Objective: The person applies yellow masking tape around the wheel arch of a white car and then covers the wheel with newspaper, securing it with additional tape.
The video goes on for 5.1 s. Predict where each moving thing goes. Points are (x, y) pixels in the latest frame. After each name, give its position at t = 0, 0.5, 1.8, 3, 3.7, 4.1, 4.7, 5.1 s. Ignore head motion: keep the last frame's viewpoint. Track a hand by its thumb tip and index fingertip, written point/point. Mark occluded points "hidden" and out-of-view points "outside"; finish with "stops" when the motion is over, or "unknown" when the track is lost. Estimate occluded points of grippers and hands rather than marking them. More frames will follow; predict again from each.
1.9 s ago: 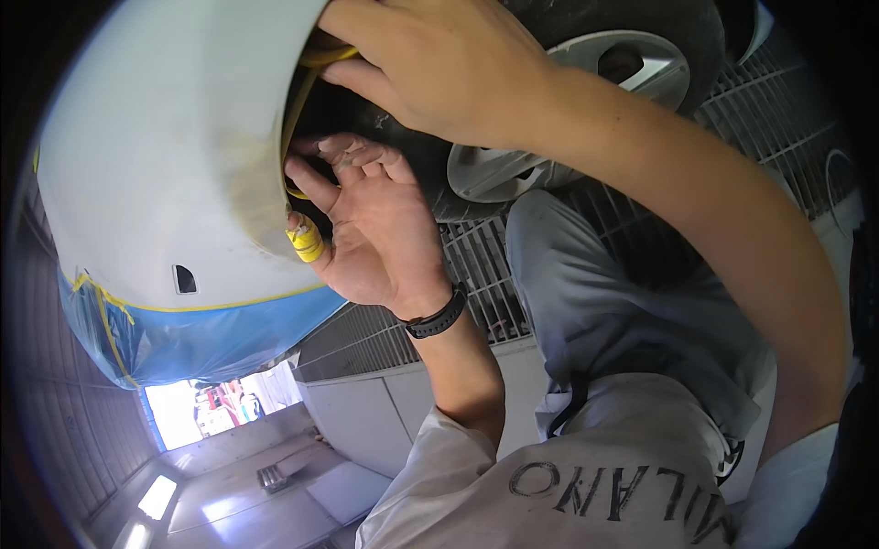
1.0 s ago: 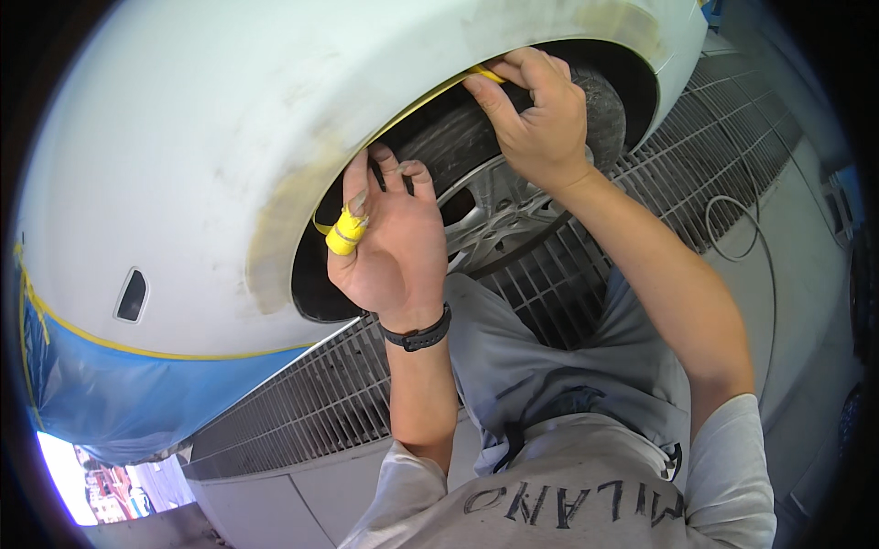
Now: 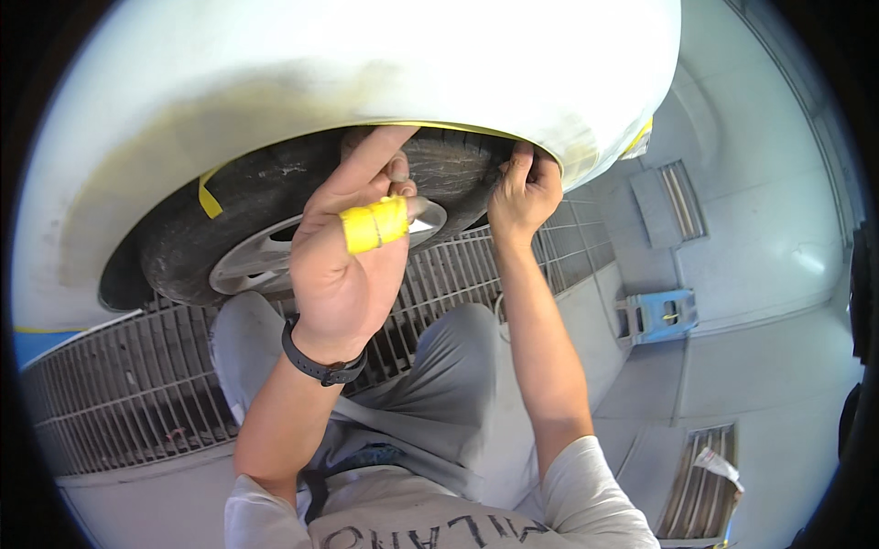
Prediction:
roll of yellow masking tape: hidden hidden (534, 152) hidden hidden hidden hidden (495, 196)
left hand: (365, 216)/(411, 134) (456, 223)/(472, 132) (524, 206)/(537, 150) (523, 196)/(549, 151) (549, 210)/(560, 166) (535, 204)/(546, 166) (532, 212)/(547, 176) (527, 208)/(540, 177)
right hand: (525, 139)/(515, 148) (531, 138)/(513, 144) (527, 158)/(516, 156) (524, 165)/(512, 166) (533, 170)/(506, 174) (524, 175)/(505, 179) (527, 184)/(502, 182) (508, 191)/(490, 190)

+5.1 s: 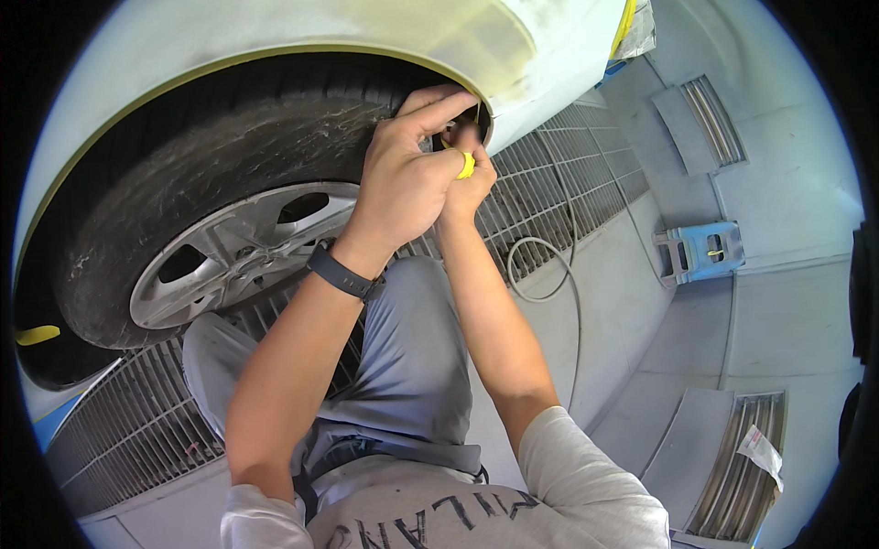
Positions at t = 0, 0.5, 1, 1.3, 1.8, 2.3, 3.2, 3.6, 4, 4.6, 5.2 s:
roll of yellow masking tape: (452, 137) (448, 145) (438, 153) (436, 152) (433, 155) (423, 161) (410, 169) (410, 168) (392, 182) (385, 185) (377, 187)
left hand: (459, 149)/(475, 96) (467, 166)/(482, 110) (449, 180)/(468, 112) (451, 178)/(464, 121) (455, 179)/(463, 117) (450, 186)/(463, 129) (442, 194)/(460, 147) (436, 198)/(449, 160) (430, 196)/(447, 160) (420, 202)/(426, 173) (426, 213)/(429, 175)
right hand: (466, 127)/(446, 131) (459, 132)/(439, 141) (456, 142)/(433, 144) (459, 142)/(434, 143) (452, 141)/(426, 147) (437, 143)/(422, 151) (423, 163)/(400, 173) (402, 170)/(390, 179) (400, 173)/(385, 178) (395, 177)/(385, 170) (390, 180)/(378, 177)

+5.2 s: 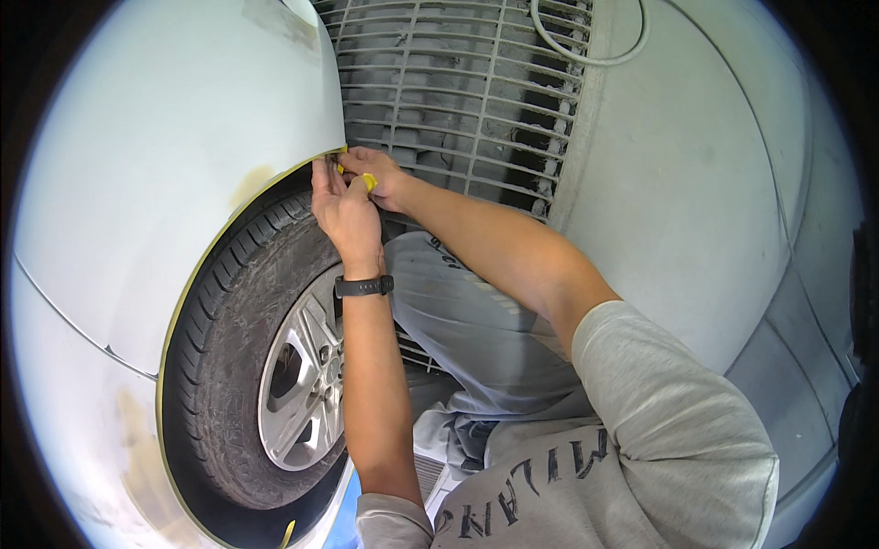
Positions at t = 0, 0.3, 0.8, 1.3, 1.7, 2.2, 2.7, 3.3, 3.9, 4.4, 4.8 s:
roll of yellow masking tape: (341, 167) (349, 153) (353, 168) (465, 135) (324, 486) (311, 515) (282, 542) (289, 540) (291, 537) (286, 531) (295, 530)
left hand: (367, 178)/(327, 140) (370, 169)/(337, 135) (365, 173)/(339, 148) (389, 250)/(350, 217) (311, 519)/(285, 493) (299, 523)/(283, 523) (275, 524)/(255, 519) (281, 523)/(263, 522) (283, 518)/(265, 520) (291, 525)/(272, 524) (324, 516)/(308, 510)
right hand: (337, 152)/(331, 159) (343, 155)/(345, 155) (349, 154)/(344, 152) (466, 110)/(448, 103) (293, 473)/(278, 477) (286, 514)/(272, 507) outside/(227, 524) outside/(236, 524) (272, 544)/(245, 529) (271, 538)/(255, 526) (279, 545)/outside

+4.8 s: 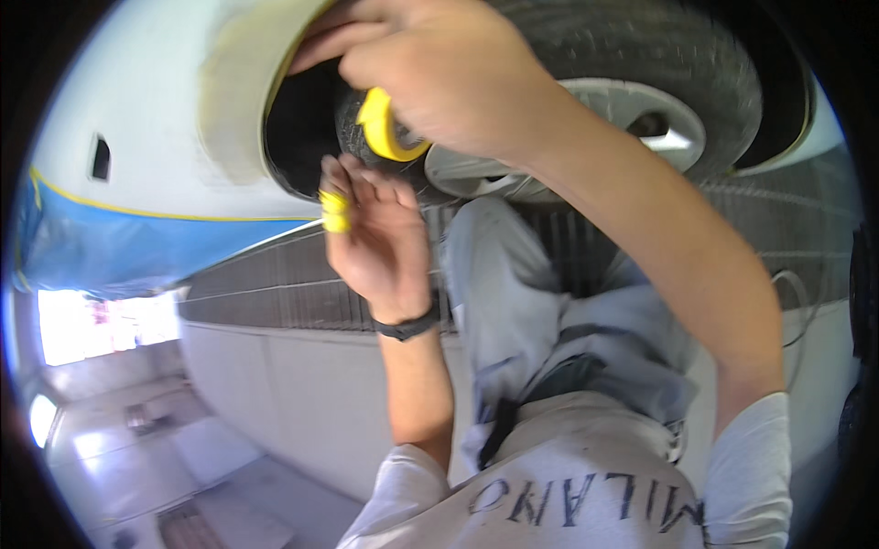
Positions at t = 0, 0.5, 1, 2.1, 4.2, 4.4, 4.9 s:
left hand: (328, 199)/(330, 162) (490, 256)/(474, 226) (513, 253)/(506, 218) (516, 254)/(512, 220) (525, 263)/(518, 225) stops
right hand: (321, 84)/(262, 74) (276, 140)/(257, 125) (256, 150)/(236, 135) (283, 159)/(248, 143) (247, 204)/(255, 122) (251, 200)/(250, 124) (253, 212)/(251, 109)

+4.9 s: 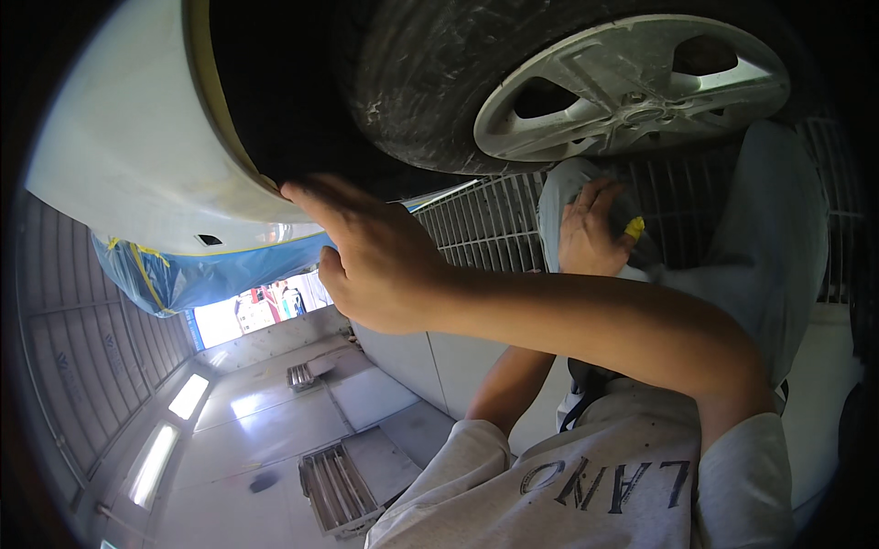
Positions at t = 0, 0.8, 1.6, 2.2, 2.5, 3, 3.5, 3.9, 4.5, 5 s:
roll of yellow masking tape: hidden hidden hidden (590, 253) (640, 257) (459, 251) (449, 206) (441, 200) (426, 191) (413, 182)
left hand: (629, 228)/(619, 188) (627, 231)/(620, 190) (622, 234)/(620, 191) (629, 229)/(614, 192) (581, 237)/(572, 214) (563, 252)/(555, 231) (560, 277)/(544, 249) (563, 270)/(548, 242) stops
right hand: (331, 255)/(297, 185) (334, 232)/(296, 166) (365, 251)/(331, 192) (576, 222)/(543, 196) (628, 247)/(608, 219) (457, 258)/(431, 185) (432, 210)/(427, 182) (413, 184)/(422, 175) (415, 189)/(423, 183) (399, 190)/(409, 182)

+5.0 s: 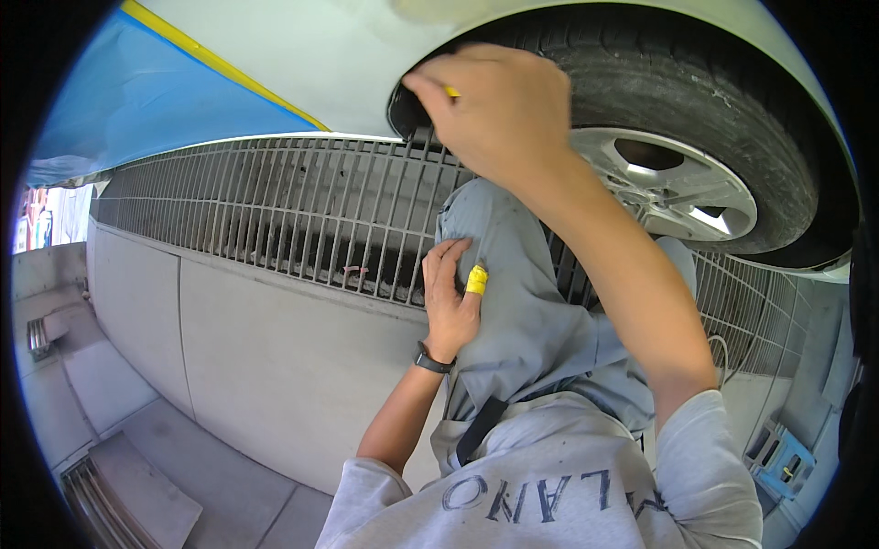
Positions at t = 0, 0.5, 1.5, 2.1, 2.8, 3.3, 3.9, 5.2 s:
roll of yellow masking tape: (452, 92) (575, 237) (608, 281) (600, 292) (601, 305) (593, 311) (595, 314) (622, 314)
left hand: (475, 278)/(467, 240) (422, 142)/(396, 76) (440, 125)/(381, 56) (434, 143)/(365, 110) (444, 146)/(397, 114) (439, 139)/(398, 108) (452, 160)/(382, 146) (422, 130)/(423, 113)
right hand: (423, 85)/(436, 86) (548, 223)/(549, 218) (586, 264)/(589, 259) (582, 277)/(582, 270) (582, 293)/(581, 286) (576, 300)/(575, 295) (577, 303)/(575, 297) (606, 303)/(606, 300)

